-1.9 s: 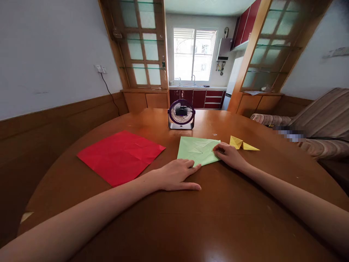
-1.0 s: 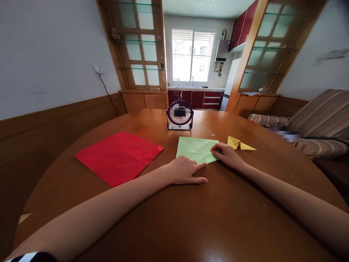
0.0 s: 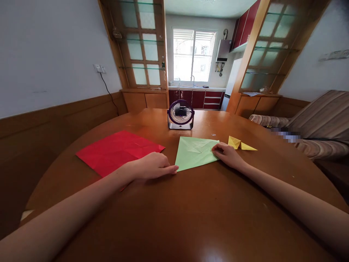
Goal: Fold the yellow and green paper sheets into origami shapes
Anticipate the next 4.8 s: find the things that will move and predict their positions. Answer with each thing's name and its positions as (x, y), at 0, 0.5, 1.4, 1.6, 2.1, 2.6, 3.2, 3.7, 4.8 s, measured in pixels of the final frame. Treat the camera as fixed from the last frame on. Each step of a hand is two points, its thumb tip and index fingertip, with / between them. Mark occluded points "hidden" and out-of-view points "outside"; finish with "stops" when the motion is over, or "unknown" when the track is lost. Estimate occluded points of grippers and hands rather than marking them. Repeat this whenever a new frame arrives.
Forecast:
light green paper sheet: (195, 151) (195, 151) (189, 147) (189, 153) (186, 161) (189, 166) (190, 168) (195, 168) (188, 178)
left hand: (180, 168)/(165, 181) (176, 153)/(179, 153) (170, 151)/(174, 150) (172, 154)/(170, 158) (175, 163)/(167, 170) (178, 167)/(180, 158) (178, 165)/(181, 158) (181, 168)/(180, 166) (179, 163)/(181, 158)
right hand: (214, 151)/(213, 153) (214, 151)/(212, 150) (216, 153)/(212, 159) (215, 155)/(211, 163) (203, 165)/(198, 158) (202, 156)/(190, 153) (191, 155)/(179, 148) (204, 152)/(204, 145) (206, 158)/(201, 157)

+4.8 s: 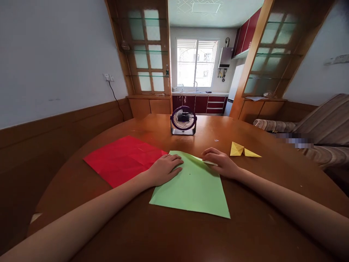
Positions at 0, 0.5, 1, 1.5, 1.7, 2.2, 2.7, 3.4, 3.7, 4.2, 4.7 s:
left hand: (182, 169)/(184, 164) (181, 167)/(190, 154) (183, 166)/(190, 158) (184, 166)/(188, 161) (183, 167)/(188, 161) (183, 167)/(188, 162) (183, 167)/(188, 162) (183, 166)/(184, 157) (183, 166)/(183, 156) (183, 166)/(176, 152) (183, 166)/(189, 158)
right hand: (209, 164)/(203, 164) (207, 180)/(198, 172) (206, 178)/(198, 173) (206, 182)/(195, 176) (206, 183)/(195, 177) (205, 185)/(194, 178) stops

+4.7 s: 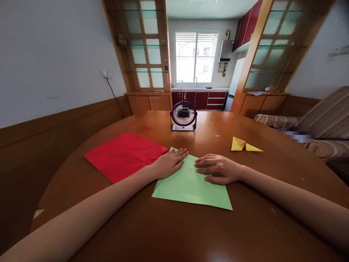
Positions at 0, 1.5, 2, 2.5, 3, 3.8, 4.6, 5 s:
left hand: (184, 162)/(190, 153) (185, 163)/(191, 155) (188, 166)/(194, 156) (190, 163)/(195, 157) (180, 159)/(186, 154) (164, 151)/(169, 149) (161, 149)/(160, 144) (173, 150)/(175, 145)
right hand: (207, 181)/(196, 174) (207, 184)/(197, 177) (207, 184)/(197, 177) (207, 184)/(197, 177) (207, 183)/(197, 177) (207, 184)/(197, 177) (207, 160)/(202, 156) (209, 146)/(206, 146)

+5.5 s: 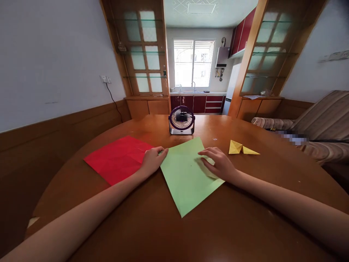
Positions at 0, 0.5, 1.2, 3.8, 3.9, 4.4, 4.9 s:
light green paper sheet: (190, 172) (196, 178) (199, 176) (194, 156) stops
left hand: (169, 149)/(167, 157) (169, 160)/(178, 154) (176, 166)/(180, 161) (185, 172)/(183, 171) (185, 171)/(183, 168) (183, 171)/(185, 167) (183, 174)/(195, 173)
right hand: (202, 159)/(198, 155) (201, 164)/(194, 161) (203, 177)/(194, 171) unknown

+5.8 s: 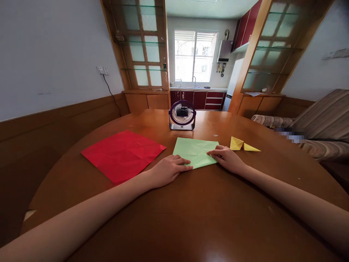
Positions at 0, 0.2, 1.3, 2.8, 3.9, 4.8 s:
left hand: (183, 169)/(195, 170) (183, 169)/(194, 170) (200, 179)/(201, 171) (185, 174)/(184, 176) (172, 166)/(171, 175) (185, 174)/(192, 172)

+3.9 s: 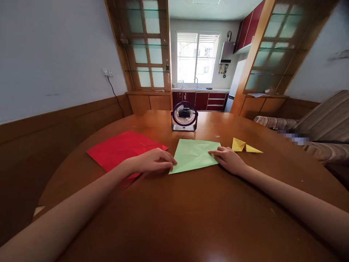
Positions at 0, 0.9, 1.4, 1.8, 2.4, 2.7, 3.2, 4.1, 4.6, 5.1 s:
light green paper sheet: (195, 154) (196, 153) (196, 153) (196, 154) (196, 154) (195, 154) (196, 156) (191, 146) (190, 157) (195, 164)
left hand: (174, 166)/(173, 174) (187, 175)/(194, 173) (202, 179)/(206, 168) (207, 179)/(211, 167) (183, 174)/(172, 179) (177, 172)/(160, 177) (177, 160)/(181, 152) (168, 149)/(175, 149) (172, 165)/(176, 164) (187, 176)/(188, 173)
right hand: (214, 155)/(207, 153) (214, 155)/(208, 154) (214, 155)/(208, 154) (213, 155)/(208, 151) (214, 155)/(208, 152) (214, 155)/(209, 152) (216, 154)/(211, 142) (221, 151)/(220, 153) (218, 156)/(212, 160) (209, 162)/(205, 157)

